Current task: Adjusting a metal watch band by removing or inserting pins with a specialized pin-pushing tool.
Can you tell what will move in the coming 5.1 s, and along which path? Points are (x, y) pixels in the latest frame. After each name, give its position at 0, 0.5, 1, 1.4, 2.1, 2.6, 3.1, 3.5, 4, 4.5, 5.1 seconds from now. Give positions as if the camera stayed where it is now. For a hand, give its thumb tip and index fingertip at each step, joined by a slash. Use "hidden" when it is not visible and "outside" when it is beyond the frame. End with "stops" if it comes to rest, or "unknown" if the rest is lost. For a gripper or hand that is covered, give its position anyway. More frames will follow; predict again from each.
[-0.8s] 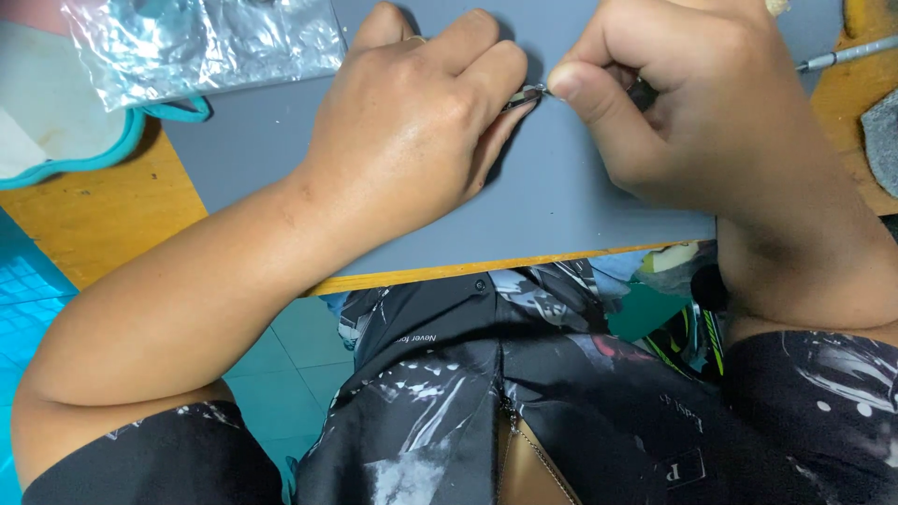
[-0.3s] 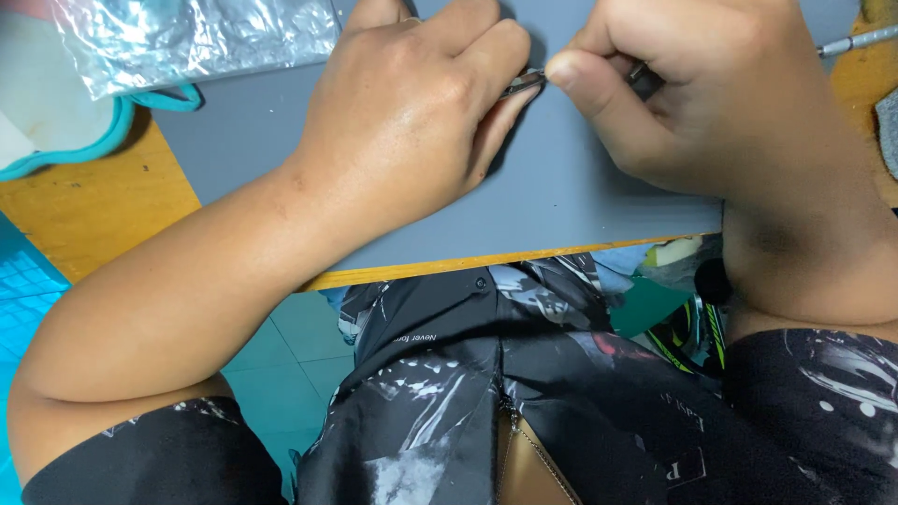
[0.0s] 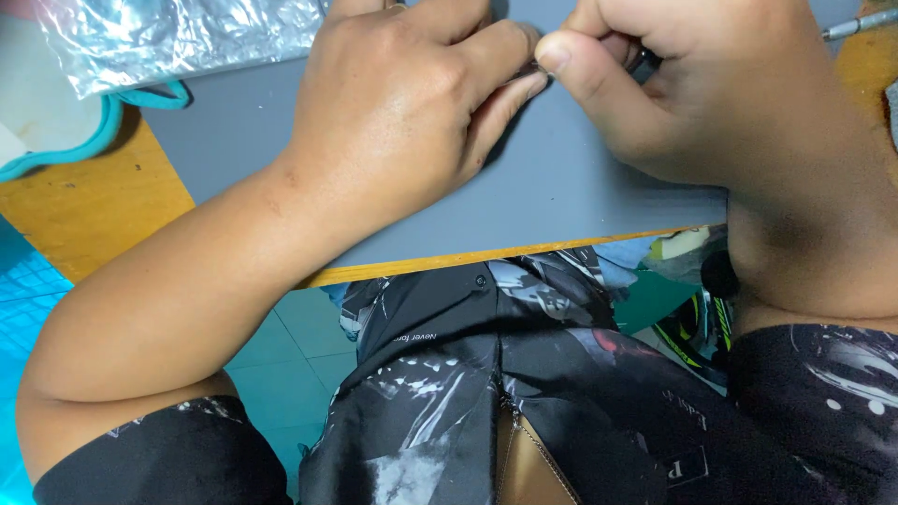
metal watch band: (537, 66) (541, 66) (546, 71) (534, 73) (534, 71) (541, 69) (543, 56) (538, 58) (549, 54) (562, 47) (549, 49)
left hand: (539, 68)/(489, 78) (548, 59)/(492, 73) (546, 61)/(491, 75) (548, 64)/(508, 70) (552, 63)/(505, 74) (544, 63)/(491, 78) (552, 53)/(496, 67) (540, 48)/(488, 69) (543, 50)/(493, 60) (550, 47)/(514, 52) (544, 52)/(495, 63)
right hand: (563, 48)/(581, 76) (566, 40)/(644, 77) (570, 49)/(612, 87) (549, 52)/(594, 74) (552, 43)/(577, 76) (571, 53)/(595, 84) (562, 54)/(569, 51) (560, 39)/(568, 53) (573, 52)/(576, 43) outside/(596, 17) (572, 40)/(571, 28)

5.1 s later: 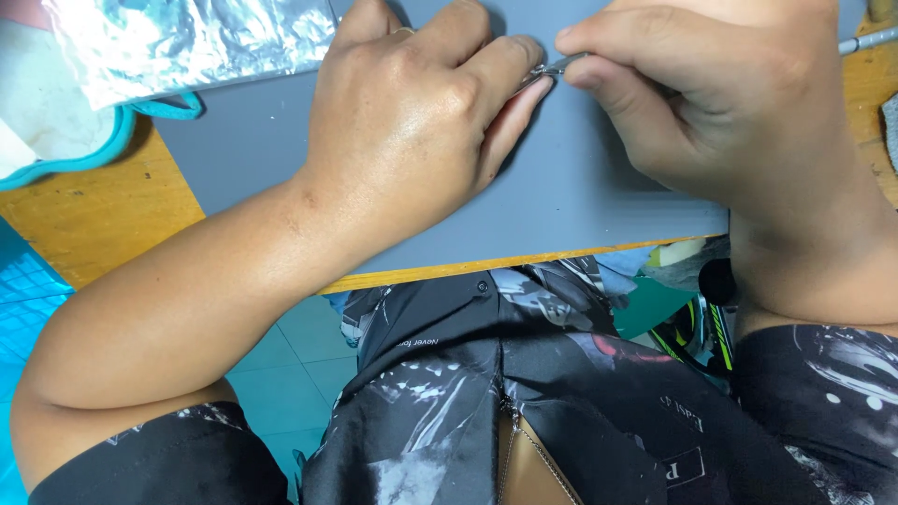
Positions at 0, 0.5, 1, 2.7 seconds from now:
metal watch band: (551, 67) (551, 69) (548, 79) (594, 101)
left hand: (546, 71)/(498, 80) (548, 73)/(500, 82) (560, 75)/(506, 74) (548, 100)/(518, 98)
right hand: (574, 60)/(573, 48) (574, 69)/(572, 49) (558, 76)/(580, 75) unknown

